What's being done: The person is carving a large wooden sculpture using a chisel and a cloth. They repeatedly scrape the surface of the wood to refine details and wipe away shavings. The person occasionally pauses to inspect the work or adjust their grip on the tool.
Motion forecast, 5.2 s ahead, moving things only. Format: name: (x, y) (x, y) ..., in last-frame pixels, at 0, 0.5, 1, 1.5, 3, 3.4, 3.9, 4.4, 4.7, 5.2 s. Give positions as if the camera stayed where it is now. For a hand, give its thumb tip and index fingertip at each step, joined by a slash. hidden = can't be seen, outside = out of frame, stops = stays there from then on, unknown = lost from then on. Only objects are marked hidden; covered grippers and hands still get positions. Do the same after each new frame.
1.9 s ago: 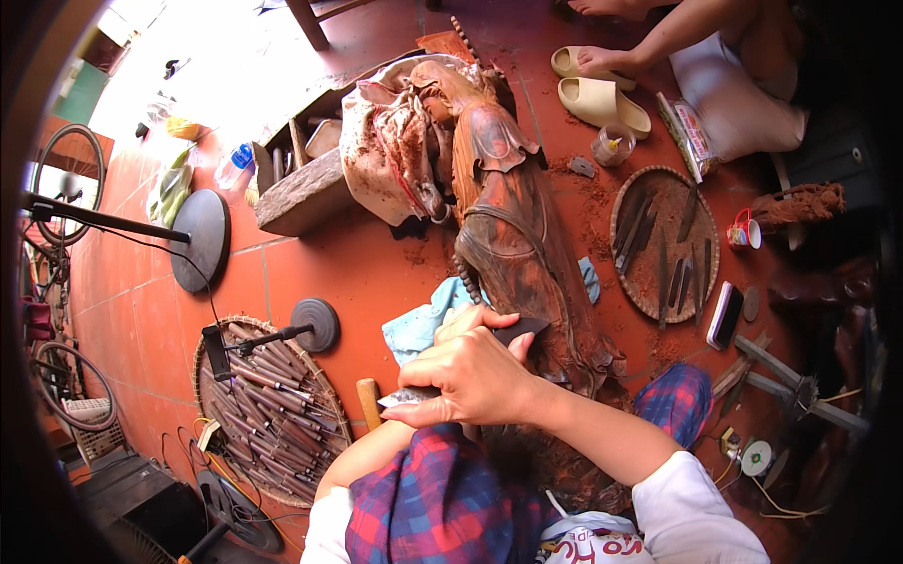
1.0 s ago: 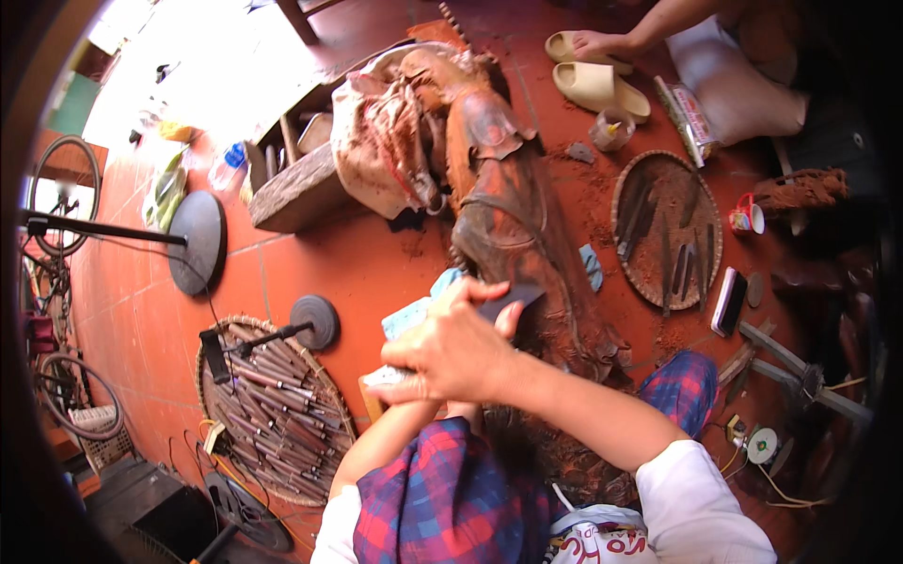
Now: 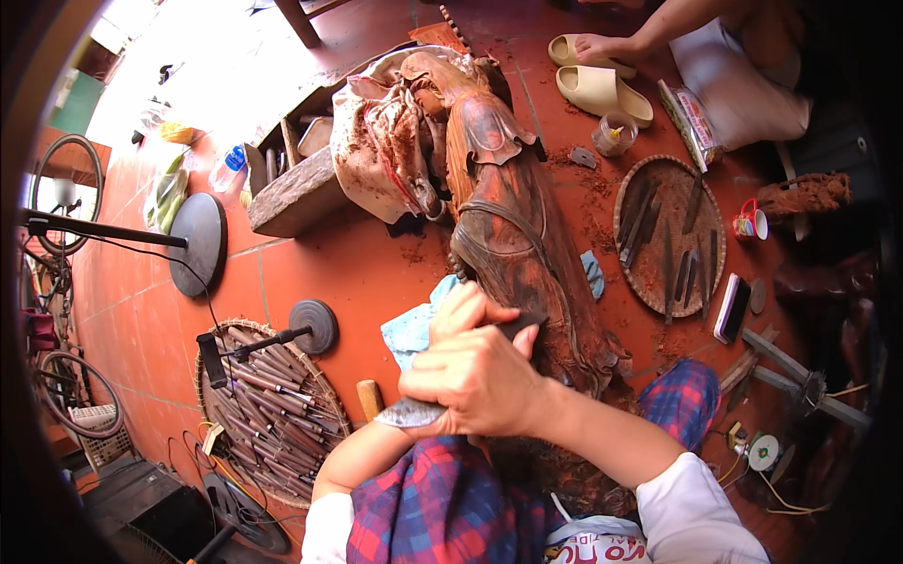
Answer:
wide double-ended steel scraper blade: (463, 369) (463, 354) (506, 394) (499, 346) (532, 415) (538, 424) (604, 434) (698, 370) (723, 330) (699, 329)
left hand: (534, 324)/(506, 301) (528, 335)/(501, 323) (540, 350)/(531, 326) (519, 320)/(515, 290) (542, 346)/(545, 324) (542, 349)/(550, 328) (550, 317)/(547, 270) (457, 350)/(457, 328) (380, 414)/(392, 411) (383, 430)/(396, 422)
right hand: (398, 428)/(427, 384) (416, 412)/(428, 386) (479, 441)/(483, 427) (469, 406)/(487, 387) (464, 423)/(511, 415) (466, 448)/(512, 427) (548, 466)/(598, 428) (647, 374)/(677, 370) (758, 342)/(721, 340) (712, 309)/(684, 305)

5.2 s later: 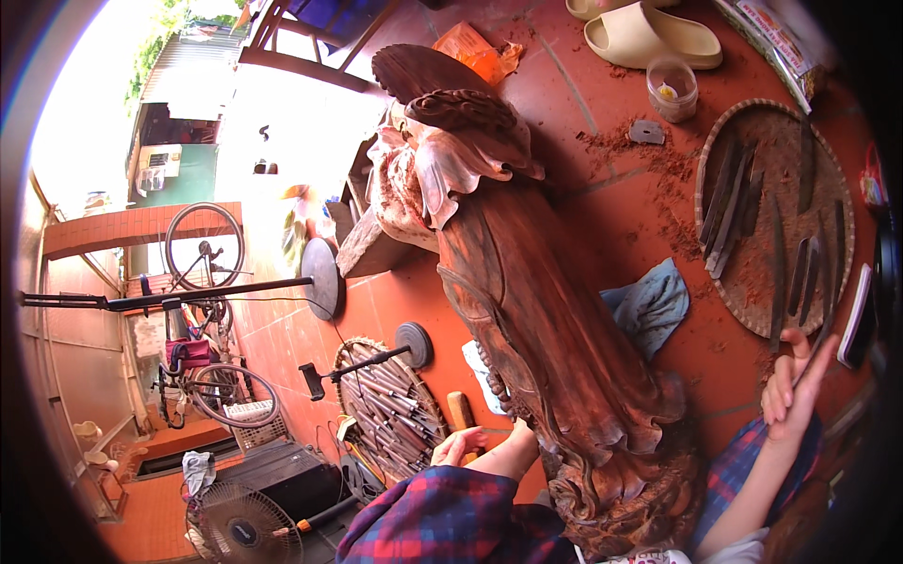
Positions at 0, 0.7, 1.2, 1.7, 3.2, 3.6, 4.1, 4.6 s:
wide double-ended steel scraper blade: (804, 369) (829, 383) (753, 302) (770, 315) (630, 356) (698, 394) (616, 350) (647, 337)
left hand: (459, 437)/(478, 429) (482, 438)/(490, 433) (495, 423)/(501, 418) (489, 420)/(493, 414) (637, 472)/(679, 387) (637, 468)/(626, 457) (672, 473)/(711, 388) (691, 455)/(705, 335)
right hand: (827, 339)/(791, 331) (847, 444)/(822, 296) (752, 287)/(773, 242) (764, 293)/(774, 273) (628, 391)/(672, 358) (735, 391)/(787, 277) (609, 340)/(605, 312) (655, 356)/(658, 309)

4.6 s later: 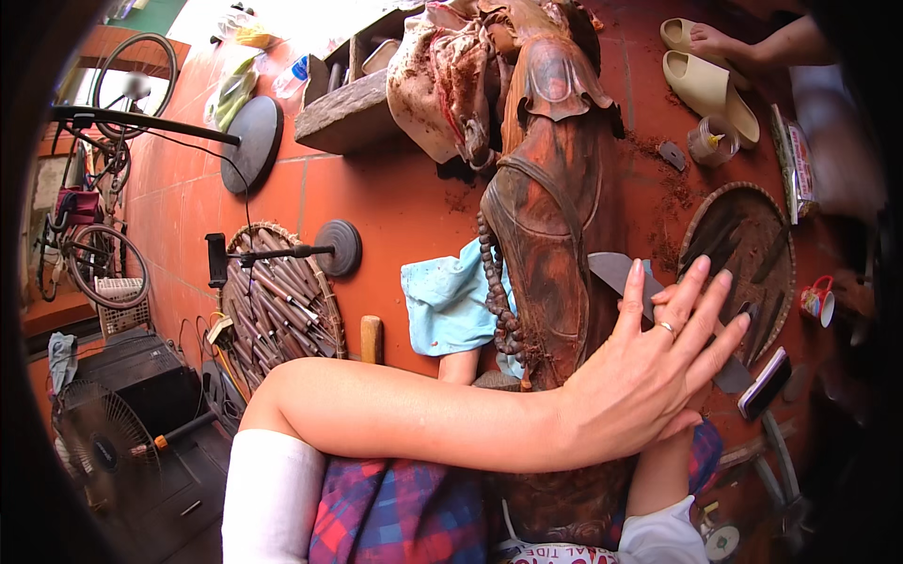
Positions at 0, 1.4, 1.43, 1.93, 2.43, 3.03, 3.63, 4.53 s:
wide double-ended steel scraper blade: (669, 319) (483, 344) (486, 347) (508, 282) (514, 325) (500, 315) (354, 387) (697, 330)
left hand: (686, 428)/(731, 329) (527, 372)/(516, 353) (531, 368)/(519, 349) (567, 319)/(538, 260) (552, 350)/(547, 311) (537, 348)/(538, 321) (462, 387)/(462, 369) (423, 346)/(437, 336)
right hand: (678, 336)/(679, 299) (357, 362)/(366, 347) (356, 361)/(372, 349) (392, 269)/(419, 273) (398, 315)/(407, 308) (372, 306)/(385, 292) (338, 382)/(323, 359) (701, 466)/(697, 457)

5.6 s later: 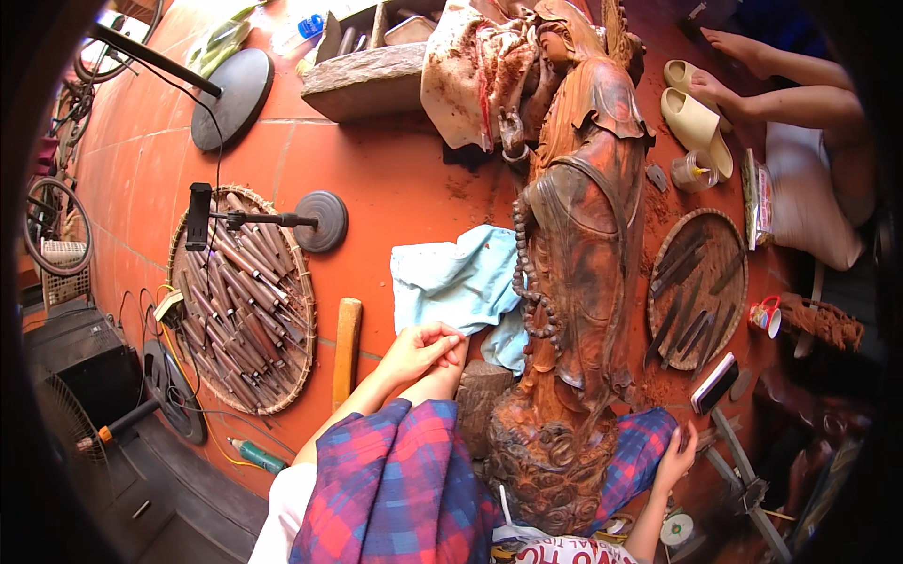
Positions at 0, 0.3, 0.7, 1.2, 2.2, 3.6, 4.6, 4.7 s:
left hand: (453, 337)/(461, 341) (459, 333)/(464, 334) (462, 336)/(468, 335) (463, 333)/(469, 332) (455, 304)/(468, 298) (446, 300)/(446, 313) (413, 369)/(409, 376) (420, 372)/(418, 378)
right hand: (678, 431)/(691, 420) (665, 445)/(677, 435) (667, 446)/(680, 435) (669, 444)/(681, 434) (660, 449)/(673, 439) (665, 443)/(676, 433) (552, 502)/(615, 465) (553, 495)/(611, 463)

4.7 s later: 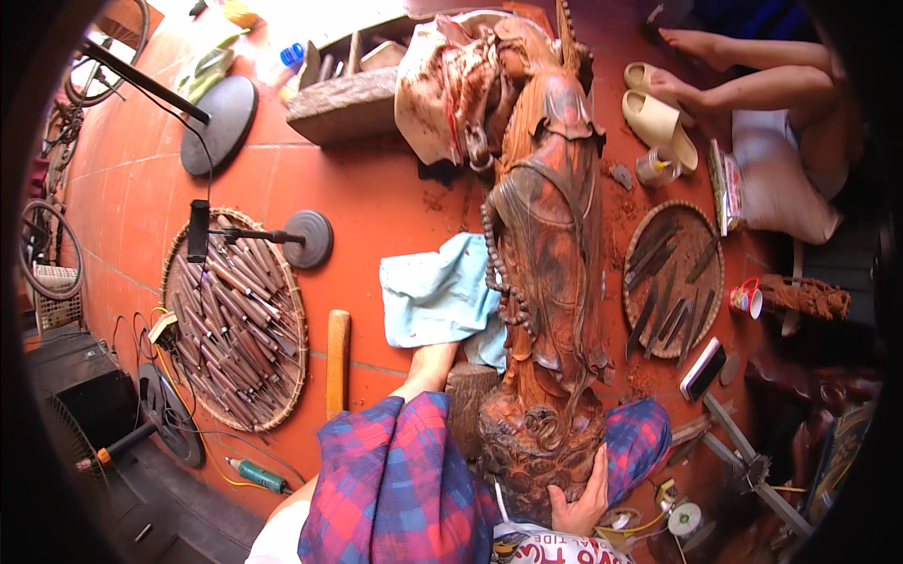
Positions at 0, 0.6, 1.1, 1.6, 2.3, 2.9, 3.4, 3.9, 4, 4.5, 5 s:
narrow steel scraper blade: (648, 264) (648, 264) (648, 264) (648, 264) (648, 264) (648, 264) (635, 276) (709, 318) (674, 326) (543, 325) (535, 326)
left hand: (411, 378)/(409, 385) (476, 331)/(477, 332) (459, 376)/(458, 374) outside outside (547, 381)/(548, 370) (406, 313)/(415, 284) (472, 327)/(475, 316) (491, 330)/(497, 310) (554, 372)/(561, 270) (545, 386)/(568, 295)
right hand: (549, 484)/(604, 449) (581, 470)/(616, 441) (590, 470)/(615, 441) (586, 473)/(615, 445) (586, 472)/(612, 445) (619, 432)/(628, 419) (638, 268)/(637, 276) (745, 335)/(743, 265) (730, 354)/(734, 286) (574, 314)/(566, 292) (572, 310)/(595, 319)

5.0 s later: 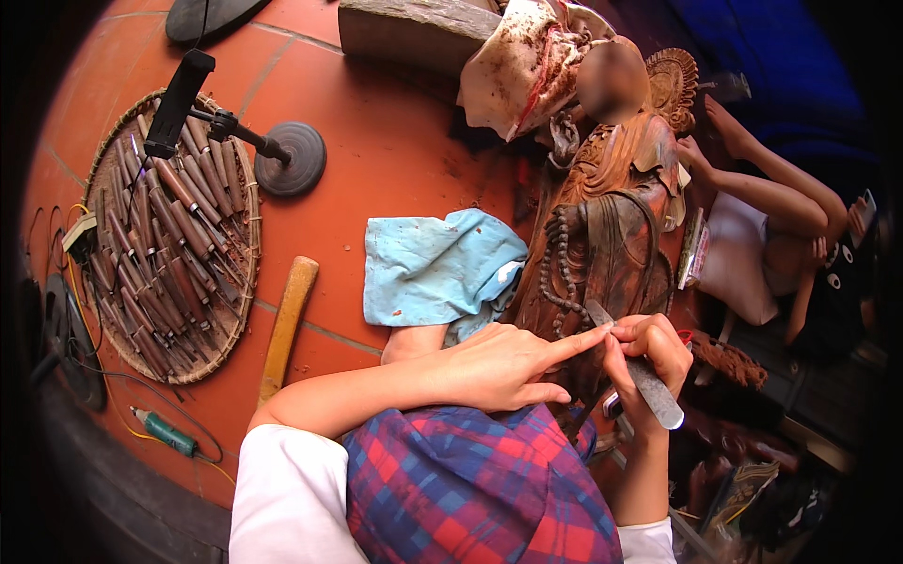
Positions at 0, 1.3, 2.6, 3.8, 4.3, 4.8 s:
narrow steel scraper blade: (635, 364) (640, 353) (641, 350) (655, 317) (659, 323) (655, 344)
left hand: (563, 401)/(604, 321) (563, 392)/(603, 316) (564, 395)/(600, 316) (587, 362)/(617, 276) (578, 382)/(612, 294) (567, 390)/(604, 311)
right hand: (609, 338)/(632, 352) (611, 321)/(632, 333) (616, 316)/(636, 333) (625, 278)/(645, 303) (624, 290)/(644, 311) (621, 308)/(644, 331)

